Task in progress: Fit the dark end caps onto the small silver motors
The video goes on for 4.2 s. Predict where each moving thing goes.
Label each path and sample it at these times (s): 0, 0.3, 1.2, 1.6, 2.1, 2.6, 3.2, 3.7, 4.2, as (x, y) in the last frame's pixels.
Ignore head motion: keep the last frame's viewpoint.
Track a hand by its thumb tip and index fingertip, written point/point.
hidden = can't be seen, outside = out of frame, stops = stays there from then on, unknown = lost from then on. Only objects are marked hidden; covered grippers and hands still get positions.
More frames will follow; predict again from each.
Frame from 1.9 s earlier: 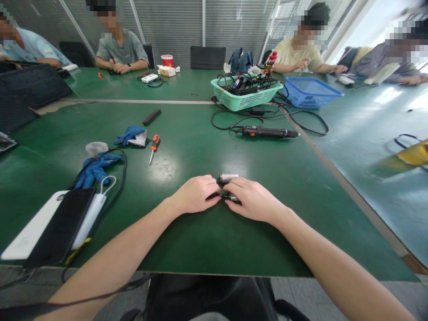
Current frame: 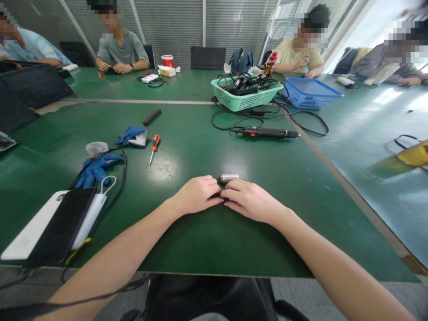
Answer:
long silver motor: (229, 178) (229, 178) (229, 178) (229, 178) (227, 183) (226, 188) stops
dark end cap: (215, 195) (214, 194) (211, 189) (209, 187) (210, 186) (214, 186) stops
left hand: (223, 199)/(217, 197) (222, 197)/(217, 195) (217, 191)/(213, 191) (216, 187)/(213, 188) (215, 186)/(213, 187) (217, 189)/(215, 190) stops
right hand: (228, 202)/(223, 199) (242, 194)/(240, 192) unknown

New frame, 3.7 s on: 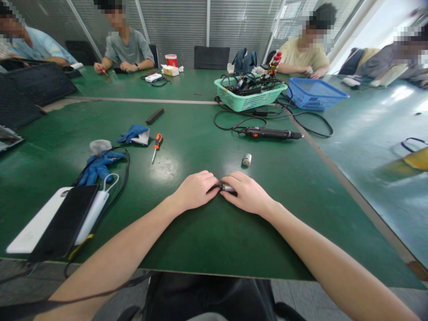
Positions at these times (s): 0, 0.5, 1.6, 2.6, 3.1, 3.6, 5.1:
short silver motor: (247, 160) (247, 160) (247, 160) (247, 160) (247, 160) (146, 117) (247, 173)
long silver motor: (228, 187) (229, 188) (229, 188) (287, 164) (294, 164) (292, 164) hidden
dark end cap: (215, 186) (215, 186) (217, 186) (211, 185) (188, 154) hidden hidden
left hand: (219, 189)/(216, 189) (219, 189)/(216, 190) (220, 189)/(217, 189) (217, 185)/(213, 187) (191, 154)/(190, 152) (149, 121)/(141, 118) (248, 181)/(242, 175)
right hand: (224, 192)/(221, 186) (224, 192)/(220, 185) (225, 192)/(222, 185) (277, 165)/(281, 163) (285, 165)/(290, 164) (285, 163)/(289, 163) (271, 161)/(268, 160)

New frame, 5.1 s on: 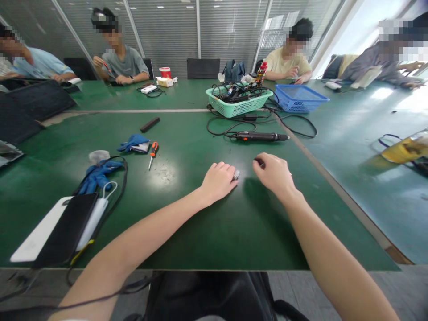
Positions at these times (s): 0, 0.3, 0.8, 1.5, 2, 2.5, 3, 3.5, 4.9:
short silver motor: (236, 175) (240, 178) (240, 181) (239, 181) (240, 180) (236, 178) (236, 178) (228, 179) (215, 179)
long silver motor: hidden (283, 172) (283, 172) (283, 172) (283, 172) (283, 172) (283, 172) (283, 172) (224, 189)
dark end cap: hidden hidden hidden hidden hidden hidden (216, 182) (218, 182) (207, 181)
dark end cap: (259, 161) hidden hidden hidden hidden (253, 169) (251, 171) (238, 181) (232, 192)
left hand: (237, 182)/(232, 177) (224, 191)/(219, 183) (69, 227)/(31, 220) (92, 218)/(61, 208) (191, 201)/(190, 191) (214, 186)/(219, 182) (216, 185)/(219, 184) (222, 187)/(224, 177) (212, 183)/(213, 175)
right hand: (256, 163)/(254, 162) (235, 177)/(234, 177) (233, 180)/(234, 178) (232, 181)/(234, 179) (234, 181)/(234, 178) (246, 171)/(248, 170) (241, 171)/(247, 172) (233, 180)/(228, 173) (224, 194)/(218, 185)

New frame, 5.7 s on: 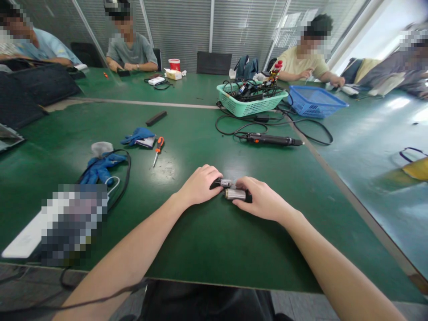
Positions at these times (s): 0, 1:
dark end cap: (215, 184) (213, 164)
left hand: (223, 188)/(223, 181) (217, 166)/(219, 164)
right hand: (237, 202)/(237, 190) (234, 203)/(226, 184)

